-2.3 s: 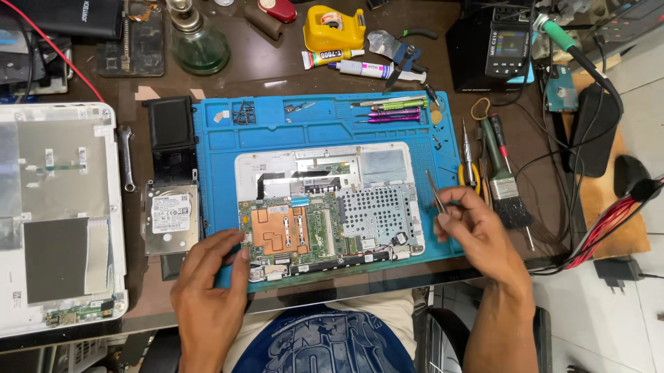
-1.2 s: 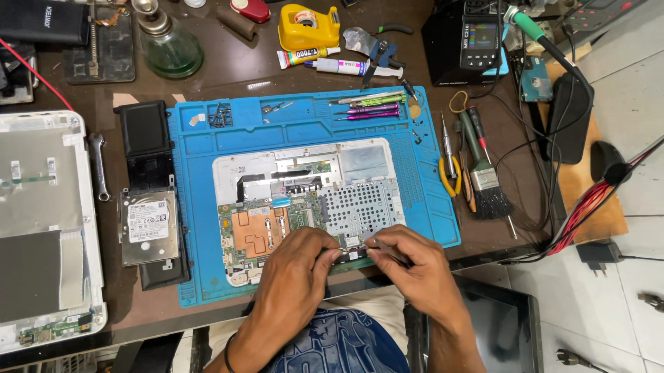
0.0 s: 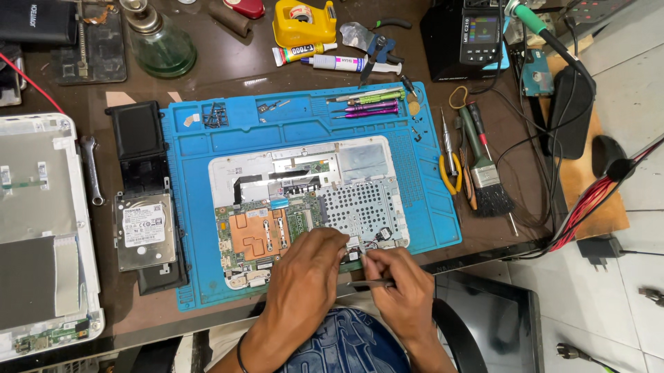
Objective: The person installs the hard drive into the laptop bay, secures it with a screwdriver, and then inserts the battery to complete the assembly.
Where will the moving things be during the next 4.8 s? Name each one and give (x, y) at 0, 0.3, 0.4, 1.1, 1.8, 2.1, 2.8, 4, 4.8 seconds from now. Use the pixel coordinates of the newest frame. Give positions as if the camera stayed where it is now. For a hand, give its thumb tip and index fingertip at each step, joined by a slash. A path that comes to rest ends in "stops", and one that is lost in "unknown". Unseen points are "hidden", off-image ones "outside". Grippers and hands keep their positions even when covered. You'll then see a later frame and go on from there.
metal tweezers: (371, 283) (370, 271) (370, 270) (366, 273) (368, 286) (434, 225) (410, 194) stops
silver precision screwdriver: (447, 142) (447, 142) (447, 142) (447, 142) (447, 142) (447, 142) (447, 142) (376, 111) (335, 104)
left hand: (338, 252)/(346, 237) (325, 256)/(351, 229) (330, 254)/(354, 229) (336, 255)/(358, 233) (328, 256)/(351, 232) (305, 254)/(319, 230) (245, 246)/(257, 232) (210, 251)/(227, 237) (210, 255)/(229, 238)
right hand: (365, 261)/(367, 255) (364, 253)/(365, 251) (364, 253)/(364, 252) (362, 256)/(363, 247) (366, 262)/(361, 248) (416, 229)/(432, 221) (463, 144)/(469, 146) (370, 117)/(365, 104) (328, 109)/(327, 102)

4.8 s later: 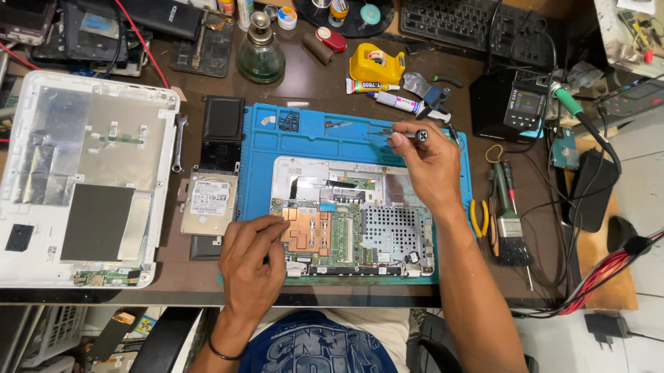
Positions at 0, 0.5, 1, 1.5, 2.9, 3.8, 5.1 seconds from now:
silver precision screwdriver: (399, 134) (394, 199) (402, 228) (410, 267) (435, 262) (430, 262) (421, 262)
left hand: (267, 235)/(288, 224) (323, 221)/(314, 206) (345, 225)/(338, 224) (359, 259)/(348, 255) (389, 263)/(388, 247) stops
right hand: (396, 136)/(394, 130) (402, 203)/(395, 190) (409, 236)/(402, 223) (415, 274)/(420, 262) (431, 270)/(456, 257) (426, 274)/(447, 260) (422, 274)/(431, 259)

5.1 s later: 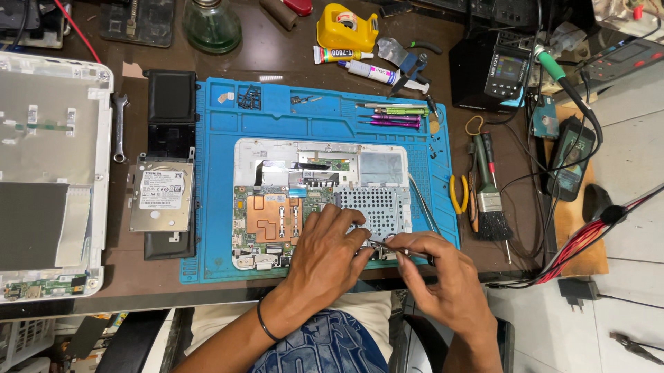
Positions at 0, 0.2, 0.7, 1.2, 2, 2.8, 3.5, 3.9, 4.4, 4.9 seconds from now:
right hand: (401, 261)/(409, 246) (398, 261)/(406, 244) (392, 255)/(401, 234) (401, 254)/(405, 235) (398, 251)/(401, 247) (402, 257)/(406, 245) (410, 260)/(424, 256) (405, 255)/(410, 246) (405, 252)/(406, 245) (395, 254)/(435, 264)

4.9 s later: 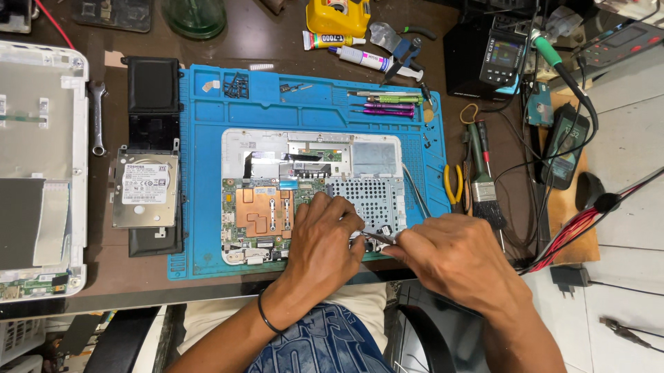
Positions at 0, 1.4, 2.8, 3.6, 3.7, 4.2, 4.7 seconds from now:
right hand: (386, 247)/(427, 256) (396, 236)/(423, 246) (382, 243)/(423, 242) (399, 238)/(408, 240) (383, 243)/(421, 240) (395, 239)/(400, 237) (401, 232)/(410, 244)

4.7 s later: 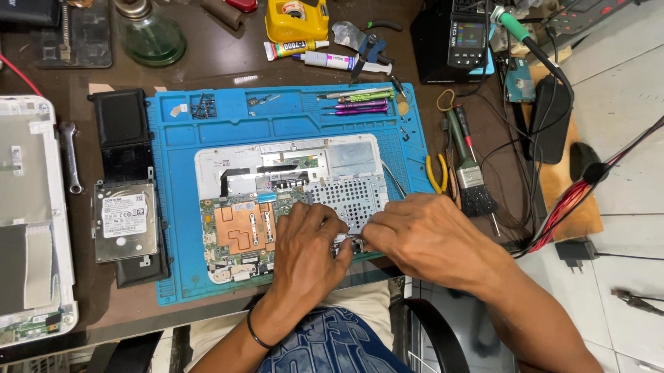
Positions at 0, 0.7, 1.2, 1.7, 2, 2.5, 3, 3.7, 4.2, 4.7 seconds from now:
silver precision screwdriver: (357, 236) (442, 213) (443, 215) (450, 210) (430, 197) (413, 197) stops
left hand: (346, 241)/(342, 231) (280, 259)/(275, 235) (253, 260)/(254, 232) (233, 268)/(232, 244) (207, 255)/(209, 237) (194, 247)/(202, 234) (198, 254)/(200, 238) (191, 245)/(196, 236) (196, 256)/(197, 235) (191, 233)/(194, 224)
right hand: (378, 231)/(387, 242) (452, 221)/(450, 208) (453, 222)/(452, 211) (454, 218)/(458, 203) (435, 204)/(438, 194) (460, 200)/(460, 192) (464, 180)/(464, 167) (446, 188)/(451, 168) (499, 185)/(500, 179) (527, 175)/(526, 169)

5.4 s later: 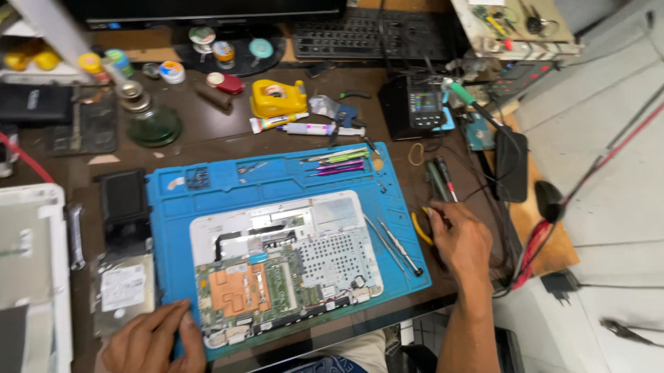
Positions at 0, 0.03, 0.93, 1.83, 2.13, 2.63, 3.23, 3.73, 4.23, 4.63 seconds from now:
metal tweezers: (386, 246) (386, 246) (386, 246) (416, 260) (329, 303) (308, 284) (276, 255) (271, 252) (269, 263) (266, 261)
left hand: (185, 311)/(188, 303) (182, 311)/(187, 303) (206, 314)/(209, 304) (260, 298)/(268, 273) (285, 311)/(285, 309) (240, 294)/(240, 282) (232, 265)/(238, 258) (244, 263)/(249, 254) (242, 255)/(247, 248) (241, 256)/(245, 250)
right hand: (431, 214)/(432, 205) (427, 215)/(429, 205) (392, 260)/(392, 247) (403, 265)/(414, 257) (330, 313)/(332, 308) (312, 293)/(304, 284) (290, 255)/(283, 251) (286, 253)/(281, 251) (287, 261)/(278, 259) (285, 259)/(278, 258)

